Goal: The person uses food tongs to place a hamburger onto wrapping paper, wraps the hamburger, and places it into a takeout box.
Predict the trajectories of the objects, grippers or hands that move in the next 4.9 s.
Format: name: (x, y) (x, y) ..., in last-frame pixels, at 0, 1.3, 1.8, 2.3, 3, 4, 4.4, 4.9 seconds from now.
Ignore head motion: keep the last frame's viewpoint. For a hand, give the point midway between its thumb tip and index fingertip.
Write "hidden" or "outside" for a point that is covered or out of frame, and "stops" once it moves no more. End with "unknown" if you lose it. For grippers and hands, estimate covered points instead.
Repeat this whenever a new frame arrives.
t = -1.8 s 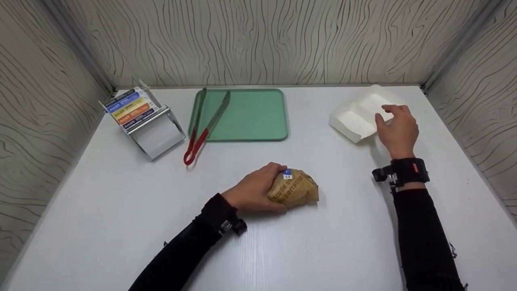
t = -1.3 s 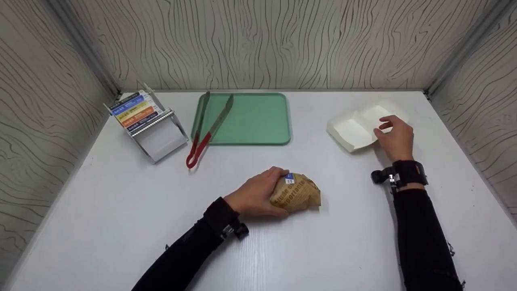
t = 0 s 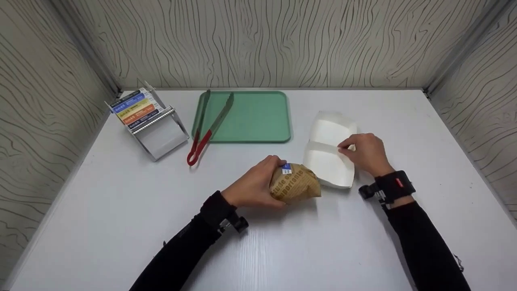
hamburger wrapped in brown printed paper: (295, 182) (296, 181) (295, 182) (292, 177) (290, 175) (285, 187) (284, 191) (282, 190)
white and red clamshell takeout box: (331, 150) (288, 169) (285, 169) (283, 169) stops
left hand: (291, 194) (295, 192) (294, 194) (291, 187) (282, 178) (280, 193) (278, 196) (275, 192)
right hand: (345, 155) (303, 179) (300, 177) (307, 159) (310, 171) (305, 189) (305, 194) (303, 195)

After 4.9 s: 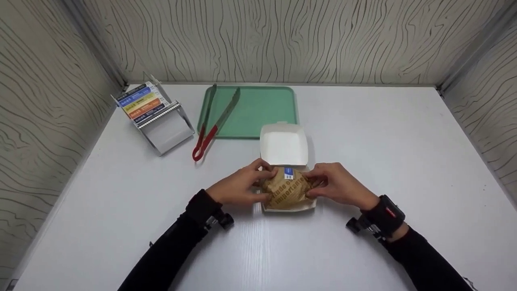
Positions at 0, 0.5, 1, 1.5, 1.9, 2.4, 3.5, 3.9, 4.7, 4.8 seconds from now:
white and red clamshell takeout box: (286, 167) (285, 167) (288, 168) (288, 168) (287, 167) (287, 167) (291, 184) stops
left hand: (280, 190) (280, 191) (277, 193) (273, 176) (273, 175) (272, 173) (277, 186) (279, 195) stops
right hand: (309, 194) (310, 191) (309, 194) (310, 192) (311, 186) (314, 174) (315, 181) (314, 181) (310, 194) (310, 195)

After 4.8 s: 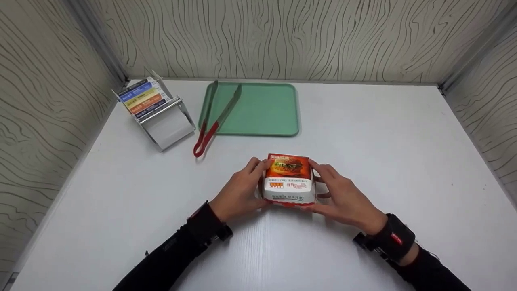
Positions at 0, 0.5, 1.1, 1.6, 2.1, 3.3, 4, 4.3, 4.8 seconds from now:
white and red clamshell takeout box: (288, 179) (287, 184) (289, 185) (288, 185) (290, 179) (292, 164) stops
left hand: (280, 190) (279, 196) (279, 196) (279, 196) (279, 188) (285, 169) stops
right hand: (311, 192) (310, 198) (310, 200) (312, 198) (313, 191) (310, 169) (303, 167) stops

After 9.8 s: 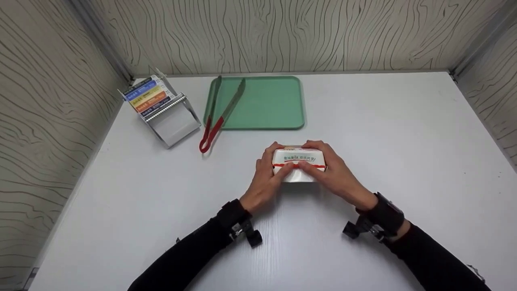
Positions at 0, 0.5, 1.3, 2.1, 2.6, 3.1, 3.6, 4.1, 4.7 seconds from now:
left hand: (295, 161) (293, 161) (295, 167) (296, 168) (297, 171) (298, 177) (297, 175) stops
right hand: (307, 162) (309, 159) (321, 179) (315, 177) (315, 186) (314, 190) (314, 196) (318, 190) (312, 186)

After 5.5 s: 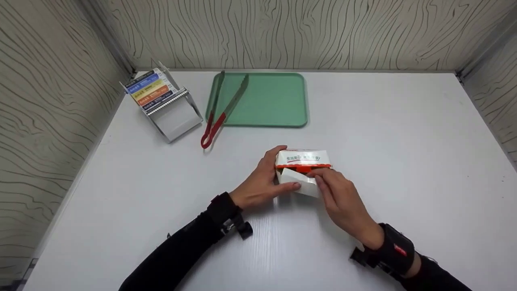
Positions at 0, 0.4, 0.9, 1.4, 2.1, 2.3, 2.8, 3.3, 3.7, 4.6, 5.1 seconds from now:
right hand: (316, 184) (306, 189) (306, 191) (306, 193) (319, 182) (324, 176) (324, 163) (323, 162) (313, 161) (312, 162) (310, 172)

